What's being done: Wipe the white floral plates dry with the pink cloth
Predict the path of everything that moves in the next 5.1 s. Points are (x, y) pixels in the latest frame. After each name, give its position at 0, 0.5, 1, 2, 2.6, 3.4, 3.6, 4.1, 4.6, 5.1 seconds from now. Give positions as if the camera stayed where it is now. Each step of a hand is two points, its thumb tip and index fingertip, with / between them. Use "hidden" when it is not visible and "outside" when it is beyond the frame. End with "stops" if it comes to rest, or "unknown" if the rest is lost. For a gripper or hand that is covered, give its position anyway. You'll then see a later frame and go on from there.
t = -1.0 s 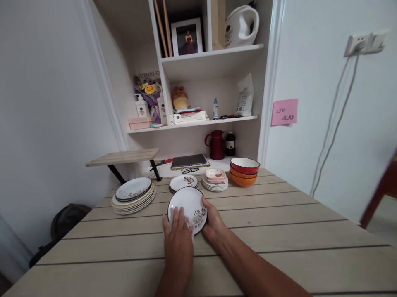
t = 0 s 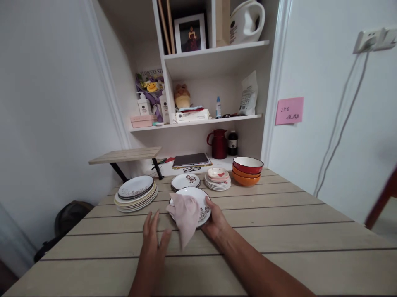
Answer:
white floral plate with dark rim: (191, 208) (189, 211) (186, 212) (184, 224) (182, 222) (186, 217) (182, 221) (183, 219) (182, 221) (185, 214)
pink cloth: (185, 214) (185, 216) (184, 221) (180, 214) (188, 220) (186, 212) (186, 217) (188, 214) (198, 212) (184, 217)
left hand: (166, 227)/(160, 212) (180, 243)/(176, 220) (174, 230)/(174, 210) (174, 215)/(173, 209) (180, 214)/(181, 210) (182, 217)/(184, 202) (187, 222)/(186, 205) (184, 223)/(188, 207) (192, 213)/(199, 198) (180, 223)/(185, 211)
right hand: (203, 198)/(194, 198) (199, 201)/(189, 203) (198, 201)/(189, 203) (190, 204)/(186, 205) (188, 212)/(184, 205) (190, 217)/(188, 203) (189, 217)/(188, 204) (194, 199)/(187, 201) (198, 196)/(183, 202) (202, 194)/(186, 198)

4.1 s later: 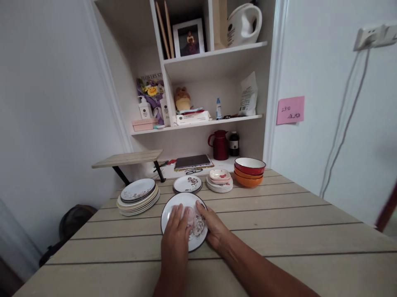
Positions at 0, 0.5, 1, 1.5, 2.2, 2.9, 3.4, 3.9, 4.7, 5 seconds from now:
white floral plate with dark rim: (185, 223) (184, 225) (187, 218) (184, 222) (192, 213) (188, 219) (199, 204) (187, 222) (192, 212) (183, 228)
pink cloth: (190, 217) (200, 215) (186, 221) (199, 210) (196, 211) (198, 212) (191, 210) (191, 206) (193, 210) (182, 204)
left hand: (186, 227)/(190, 210) (194, 216)/(200, 201) (183, 227)/(187, 214) (194, 212)/(198, 202) (194, 214)/(193, 200) (195, 217)/(202, 206) (191, 217)/(196, 206) (188, 215)/(193, 200) (192, 217)/(198, 207) (183, 212)/(185, 200)
right hand: (196, 202)/(189, 204) (200, 198)/(185, 205) (203, 196)/(188, 201) (200, 198)/(187, 203) (198, 208)/(198, 202) (200, 198)/(194, 201) (212, 192)/(201, 194) (198, 200)/(191, 201) (205, 196)/(194, 200) (195, 201)/(187, 203)

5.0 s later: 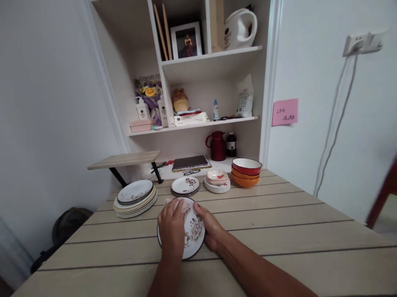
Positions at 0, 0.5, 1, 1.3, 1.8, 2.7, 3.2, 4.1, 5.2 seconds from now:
white floral plate with dark rim: (182, 229) (195, 207) (186, 223) (192, 211) (182, 226) (196, 206) stops
pink cloth: (181, 205) (196, 216) (181, 207) (190, 213) (193, 213) (194, 210) (203, 216) (190, 210) (200, 215)
left hand: (181, 213)/(183, 201) (196, 225)/(204, 212) (180, 213)/(181, 201) (188, 219)/(194, 206) (190, 221)/(196, 207) (191, 219)/(197, 206) (195, 224)/(205, 211) (186, 219)/(191, 205) (193, 223)/(200, 210)
right hand: (193, 202)/(185, 204) (208, 194)/(197, 197) (197, 201)/(188, 203) (206, 195)/(194, 198) (196, 200)/(185, 204) (211, 192)/(199, 194) (207, 193)/(196, 199) (206, 195)/(197, 196) (207, 196)/(199, 198)

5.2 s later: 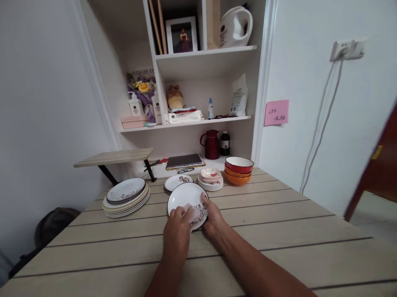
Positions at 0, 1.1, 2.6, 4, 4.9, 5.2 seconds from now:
white floral plate with dark rim: (188, 207) (181, 217) (177, 230) (185, 208) stops
pink cloth: (192, 214) (188, 220) (171, 216) (189, 212) (179, 209) (195, 216)
left hand: (185, 222)/(192, 208) (183, 218)/(188, 204) (168, 212)/(169, 199) (182, 219)/(188, 203) (174, 217)/(177, 203) (186, 222)/(193, 205)
right hand: (200, 194)/(192, 197) (190, 199)/(187, 202) (184, 203)/(178, 205) (198, 193)/(188, 197) stops

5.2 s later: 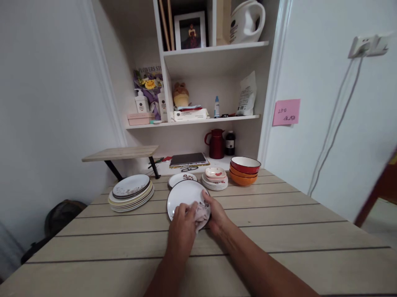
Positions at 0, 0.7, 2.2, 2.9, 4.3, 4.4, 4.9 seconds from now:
pink cloth: (199, 214) (192, 210) (192, 207) (188, 204) (198, 207) (200, 207) (201, 209)
left hand: (190, 220)/(198, 203) (183, 218)/(190, 202) (190, 223)/(194, 201) (187, 216)/(181, 198) (183, 217)/(192, 196) (186, 217)/(194, 198) (205, 226)/(201, 203)

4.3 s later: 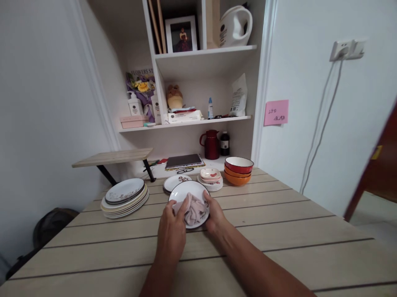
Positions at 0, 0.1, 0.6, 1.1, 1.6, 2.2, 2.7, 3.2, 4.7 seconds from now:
white floral plate with dark rim: (189, 205) (189, 204) (184, 205) (176, 223) (190, 204) (172, 230) (188, 207) (175, 228) (183, 219)
pink cloth: (192, 210) (194, 210) (196, 211) (185, 211) (181, 211) (172, 205) (186, 212) (167, 208) (177, 207)
left hand: (178, 220)/(187, 199) (181, 221)/(189, 201) (200, 228)/(195, 205) (181, 216)/(187, 206) (181, 219)/(183, 213) (171, 214)/(173, 202) (182, 223)/(190, 212) (167, 215)/(170, 206) (173, 219)/(180, 205)
right hand: (201, 192)/(190, 195) (202, 191)/(191, 195) (198, 193)/(188, 199) (188, 199)/(181, 201) (202, 190)/(192, 193) (184, 202)/(176, 204) (200, 194)/(191, 196) (185, 203)/(179, 207) (192, 200)/(187, 202)

